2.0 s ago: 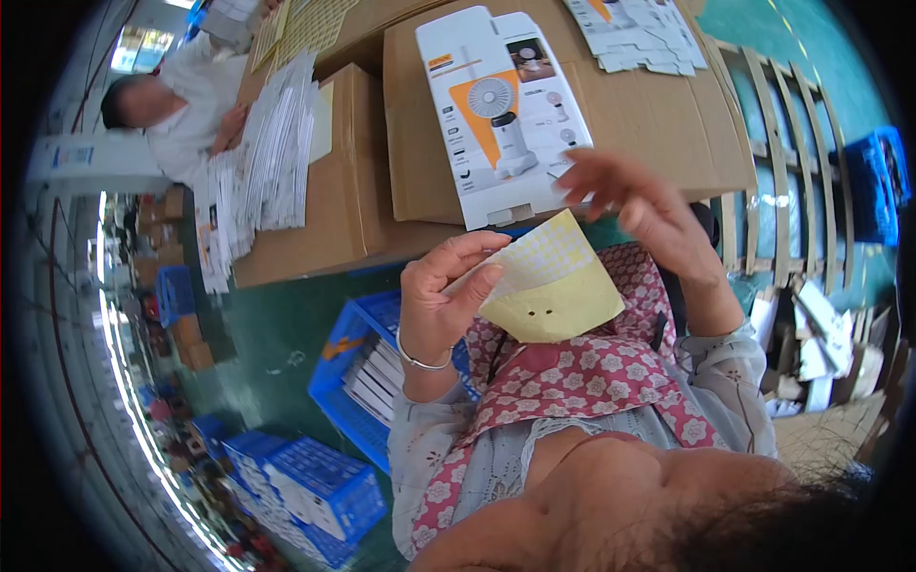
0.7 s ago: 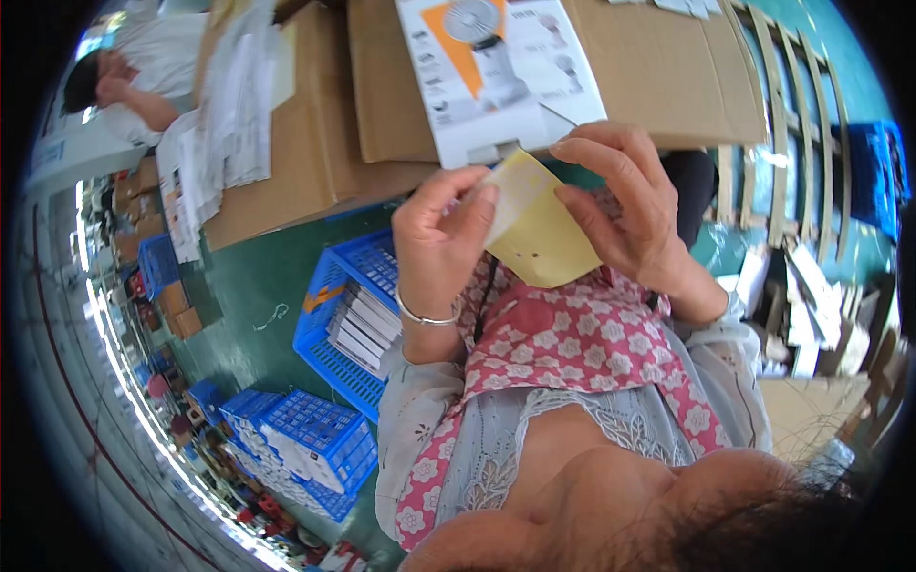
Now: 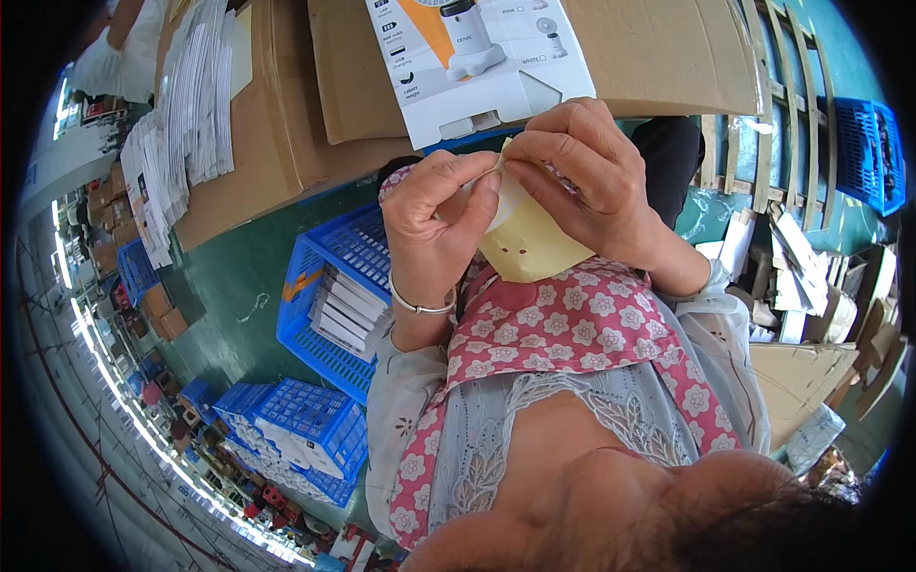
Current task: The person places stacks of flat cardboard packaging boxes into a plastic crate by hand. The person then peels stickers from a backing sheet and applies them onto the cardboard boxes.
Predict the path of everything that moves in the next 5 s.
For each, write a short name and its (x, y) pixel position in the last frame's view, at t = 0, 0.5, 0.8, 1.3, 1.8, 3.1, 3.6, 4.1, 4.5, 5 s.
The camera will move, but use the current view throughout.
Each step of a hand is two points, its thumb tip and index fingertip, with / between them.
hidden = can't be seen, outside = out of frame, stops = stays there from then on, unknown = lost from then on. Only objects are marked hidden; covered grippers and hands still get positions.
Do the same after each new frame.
yellow sticker backing sheet: (525, 229) (521, 226) (534, 233) (541, 223) (547, 233) hidden (548, 236) (543, 232) (551, 230) (523, 218)
flat printed fan box: (475, 50) (475, 50) (475, 50) (475, 50) (475, 50) (475, 50) (475, 50) (475, 50) (498, 22) outside
left hand: (491, 179)/(490, 161) (493, 175)/(492, 156) (504, 188)/(505, 175) (528, 168)/(521, 164) (535, 177)/(528, 172) unknown
right hand: (518, 174)/(518, 152) (518, 172)/(514, 152) (578, 99)/(580, 98) (557, 58)/(564, 61) (567, 67)/(574, 62) (570, 58)/(579, 56) (559, 53)/(579, 37) (591, 47)/(578, 44) (581, 31)/(598, 23) outside

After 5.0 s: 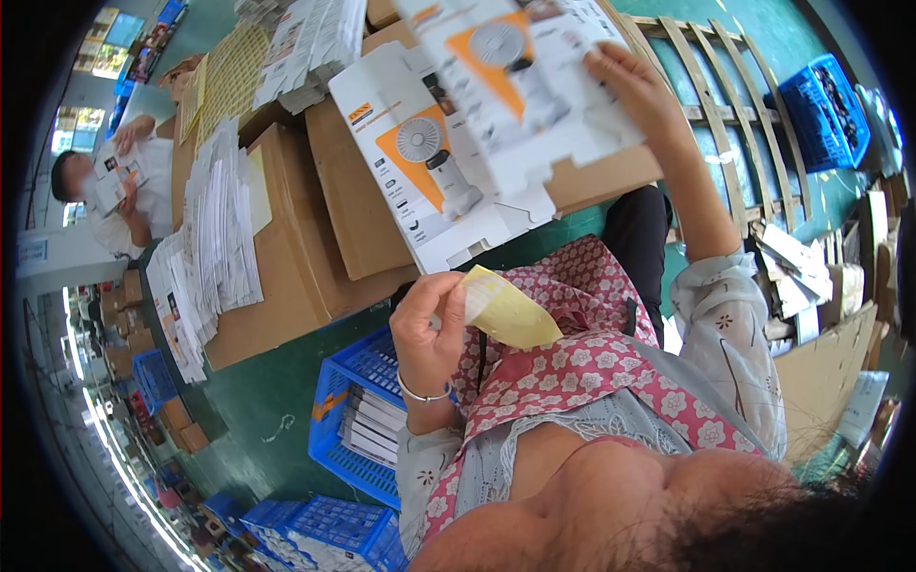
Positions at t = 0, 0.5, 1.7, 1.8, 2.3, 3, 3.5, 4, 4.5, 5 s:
yellow sticker backing sheet: (507, 307) (523, 294) (508, 315) (508, 313) (539, 295) (529, 260) (533, 262) (526, 271) (521, 302) (502, 300)
flat printed fan box: (522, 79) (538, 61) (538, 61) (538, 61) (538, 61) (538, 61) (538, 61) (538, 61) (538, 61) hidden
flat printed fan box: (434, 160) (434, 160) (434, 160) (434, 160) (434, 160) (434, 160) (434, 160) (434, 160) (487, 96) (516, 38)
left hand: (459, 289)/(458, 281) (482, 274)/(470, 265) (484, 285)/(484, 270) (484, 284)/(483, 269) (516, 291)/(516, 279) (524, 273)/(515, 271) (521, 272)/(521, 267) (511, 270)/(510, 269) (477, 307)/(479, 296) (460, 299)/(456, 288)
right hand: (587, 55)/(576, 59) (502, 263)/(488, 237) (500, 274)/(493, 265) (502, 269)/(495, 262) (523, 190)/(527, 191) (526, 175)/(527, 173) (523, 172)/(526, 161) (513, 152)/(527, 136) (576, 74)/(562, 69) (559, 90)/(542, 42)

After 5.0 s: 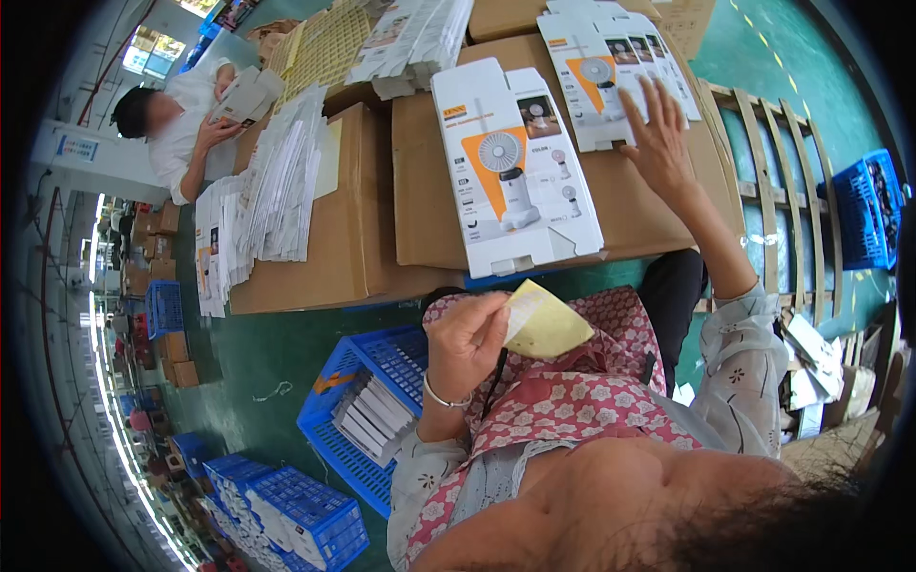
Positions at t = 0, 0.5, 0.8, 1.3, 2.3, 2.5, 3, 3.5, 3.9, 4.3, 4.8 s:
yellow sticker backing sheet: (542, 320) (549, 311) (569, 325) (557, 313) (550, 330) (551, 331) (549, 330) (548, 326) (560, 331) (570, 334) (584, 309)
flat printed fan box: (604, 83) (610, 71) (618, 122) stops
left hand: (503, 311)/(502, 299) (510, 290)/(506, 282) (540, 294)/(539, 283) (525, 292)/(521, 280) (527, 295)/(530, 284) (528, 296)/(531, 284) (532, 296)/(534, 283) (530, 299)/(534, 286) (537, 295)/(539, 284) (546, 317)/(552, 309) (567, 309)/(569, 306)
right hand: (630, 140)/(624, 91) (635, 115)/(646, 79) (549, 284)/(548, 277) (555, 277)/(554, 271) (542, 293)/(545, 278) (543, 292)/(548, 278) (546, 295)/(548, 278) (548, 298)/(549, 284) (556, 291)/(559, 277) (593, 227)/(593, 231) (582, 218)/(584, 215)

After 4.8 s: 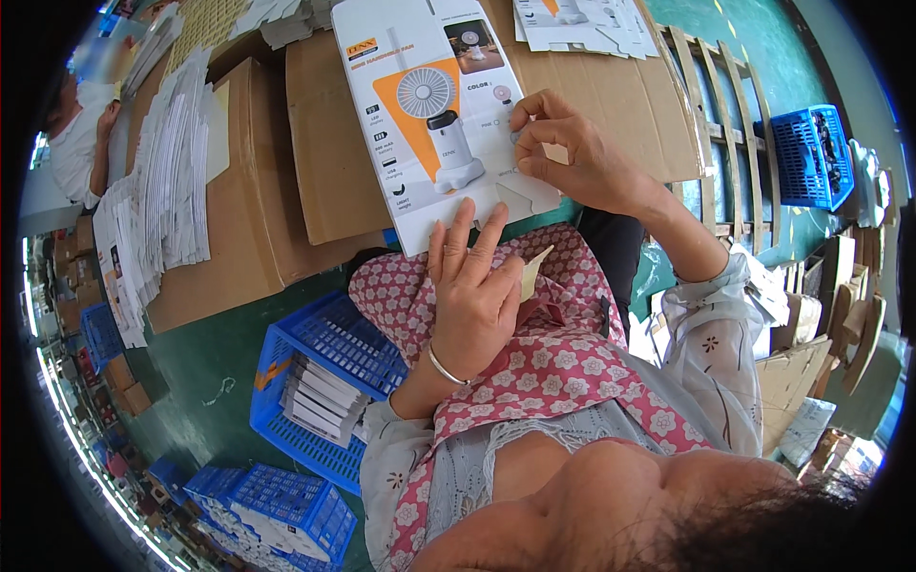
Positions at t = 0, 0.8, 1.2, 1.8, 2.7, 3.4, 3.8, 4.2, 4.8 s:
yellow sticker backing sheet: (532, 272) (534, 270) (534, 270) (535, 270) (533, 307) (533, 285) (505, 295) (487, 300) (487, 305)
flat printed fan box: (442, 126) (442, 126) (442, 126) (442, 126) (486, 118) (566, 47) stops
right hand: (524, 166)/(525, 162) (529, 160)/(531, 155) (530, 161)/(535, 162) (529, 160)/(532, 149) (565, 114)/(549, 113) (509, 260)/(494, 207) (492, 253)/(487, 231) (487, 254)/(487, 234) (479, 250)/(479, 235)

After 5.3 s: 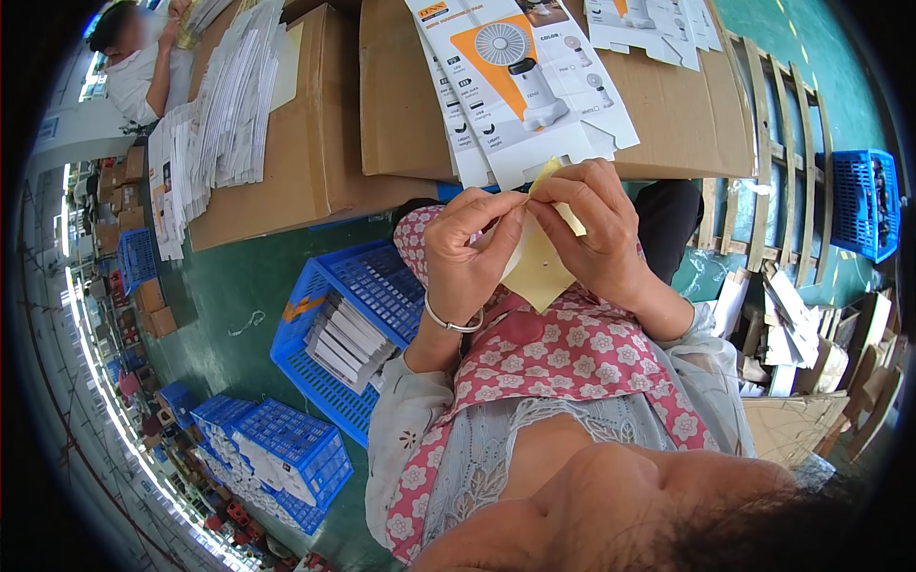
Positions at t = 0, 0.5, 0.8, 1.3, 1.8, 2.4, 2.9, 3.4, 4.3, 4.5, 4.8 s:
yellow sticker backing sheet: (538, 260) (558, 249) (570, 258) (569, 231) (555, 238) (559, 240) (561, 237) (569, 261) (570, 253) (562, 245) (551, 250)
flat printed fan box: (524, 77) (524, 77) (524, 77) (524, 77) (524, 77) (524, 77) (538, 79) (558, 62) (652, 32) stops
left hand: (519, 212)/(520, 197) (522, 218)/(525, 207) (540, 231)/(545, 220) (550, 228)/(554, 219) (539, 230)/(541, 220) (544, 236)/(545, 229) (542, 225)/(546, 219) (525, 248)/(535, 235) (533, 222)/(531, 208) (533, 222)/(533, 204) (535, 219)/(534, 199)
right hand: (540, 205)/(544, 192) (566, 190)/(569, 186) (608, 134)/(606, 136) (608, 115)/(611, 116) (603, 136)/(608, 137) (611, 139)/(613, 137) (607, 127)/(612, 90) (640, 86)/(628, 68) (571, 201)/(563, 174) (575, 192)/(567, 166) (565, 209)/(570, 187)

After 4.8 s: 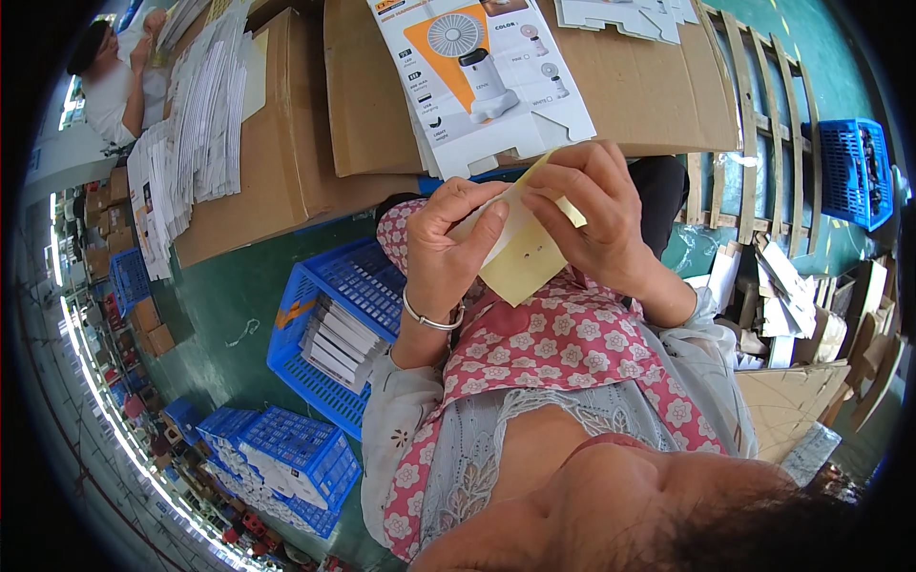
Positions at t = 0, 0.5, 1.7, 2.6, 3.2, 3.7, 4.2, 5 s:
yellow sticker backing sheet: (524, 240) (513, 237) (558, 205) (558, 222) (534, 248) (530, 249) (531, 243) (521, 232)
flat printed fan box: (477, 69) (477, 69) (477, 69) (477, 69) (477, 69) (488, 62) (508, 62) (506, 82)
left hand: (506, 210)/(504, 189) (509, 206)/(511, 189) (529, 228)/(531, 219) (528, 221)/(533, 213) (497, 219)/(500, 207) (486, 224)/(490, 212) (490, 217)/(494, 205) (471, 207)/(474, 189)
right hand: (535, 197)/(537, 176) (525, 202)/(529, 185) (574, 112)/(574, 109) (573, 93)/(600, 66) (563, 193)/(546, 150) (579, 90)/(591, 93) (618, 87)/(618, 91) (627, 86)/(634, 82)

